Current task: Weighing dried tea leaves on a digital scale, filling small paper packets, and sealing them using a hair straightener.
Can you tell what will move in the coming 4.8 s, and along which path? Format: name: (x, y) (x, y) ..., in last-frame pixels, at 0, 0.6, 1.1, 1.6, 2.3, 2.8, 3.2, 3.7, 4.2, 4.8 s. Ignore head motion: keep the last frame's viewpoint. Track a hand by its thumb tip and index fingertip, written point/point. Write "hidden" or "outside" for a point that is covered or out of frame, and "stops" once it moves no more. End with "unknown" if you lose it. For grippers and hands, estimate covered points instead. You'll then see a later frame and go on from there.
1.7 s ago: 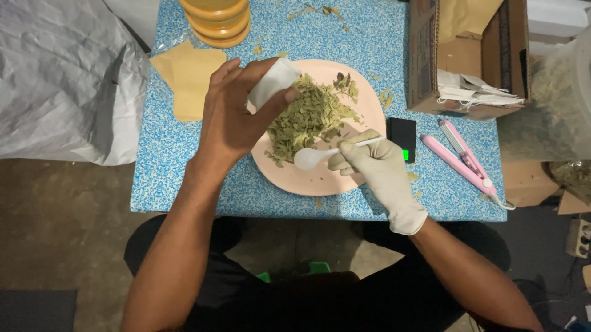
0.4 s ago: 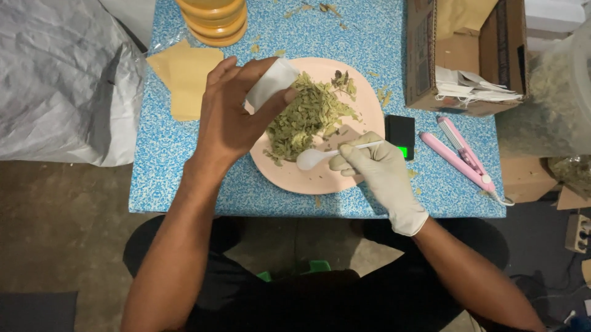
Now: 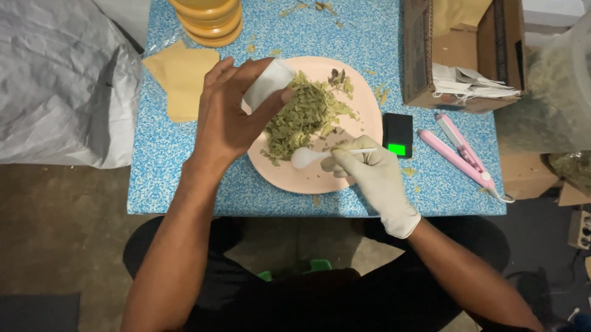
white plastic spoon: (331, 154) (323, 153) (345, 157) (360, 147) (347, 146) (332, 153) (366, 147) (345, 157) (356, 156) (366, 162)
right hand: (334, 151)/(334, 157) (325, 150)/(322, 154) (345, 157)/(342, 162) (364, 145)/(360, 144) (355, 146)/(345, 145) (334, 149)/(325, 162) (370, 143)/(364, 148) (347, 157)/(342, 153) (360, 156)/(353, 161) (367, 157)/(362, 165)

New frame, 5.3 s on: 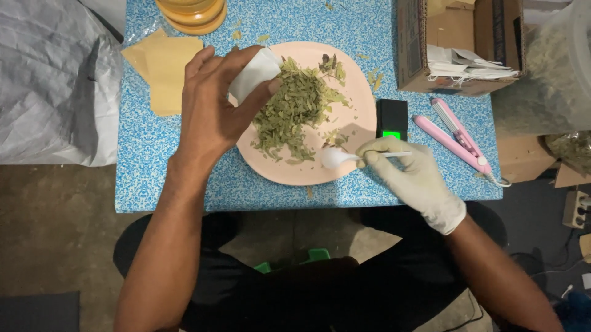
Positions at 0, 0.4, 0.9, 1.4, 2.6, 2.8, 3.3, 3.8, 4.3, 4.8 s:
small white paper tea bag: (254, 76) (254, 74) (251, 74) (250, 74) (252, 76) (252, 76) (251, 76) (252, 76) (252, 81) (244, 98)
white plastic spoon: (364, 157) (372, 144) (377, 149) (367, 137) (358, 147) (336, 154) (351, 160) (391, 142) (356, 161) (334, 144)
left hand: (279, 91)/(263, 49) (278, 87)/(263, 51) (275, 88)/(261, 49) (274, 85)/(258, 49) (274, 90)/(259, 47) (275, 89)/(258, 48) (273, 91)/(258, 48) (275, 89)/(260, 52) (274, 96)/(259, 56) (265, 109)/(253, 73)
right hand: (366, 157)/(358, 159) (378, 147)/(367, 145) (384, 147)/(374, 149) (373, 140)/(362, 134) (363, 145)/(353, 150) (338, 154)/(333, 157) (354, 159)/(347, 162) (397, 140)/(387, 139) (360, 166)/(350, 165) (339, 148)/(330, 142)

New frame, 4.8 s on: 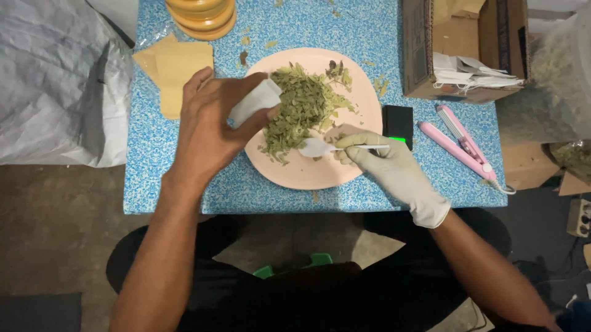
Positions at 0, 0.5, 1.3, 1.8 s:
small white paper tea bag: (255, 102) (266, 109) (288, 125) (297, 124)
white plastic spoon: (342, 148) (347, 139) (375, 115) (340, 119)
left hand: (275, 113)/(264, 78) (285, 123)/(275, 83) (303, 137)/(303, 101) (305, 142)/(296, 103)
right hand: (346, 152)/(337, 146) (354, 141)/(340, 139) (384, 117)/(371, 116) (354, 127)/(334, 131)

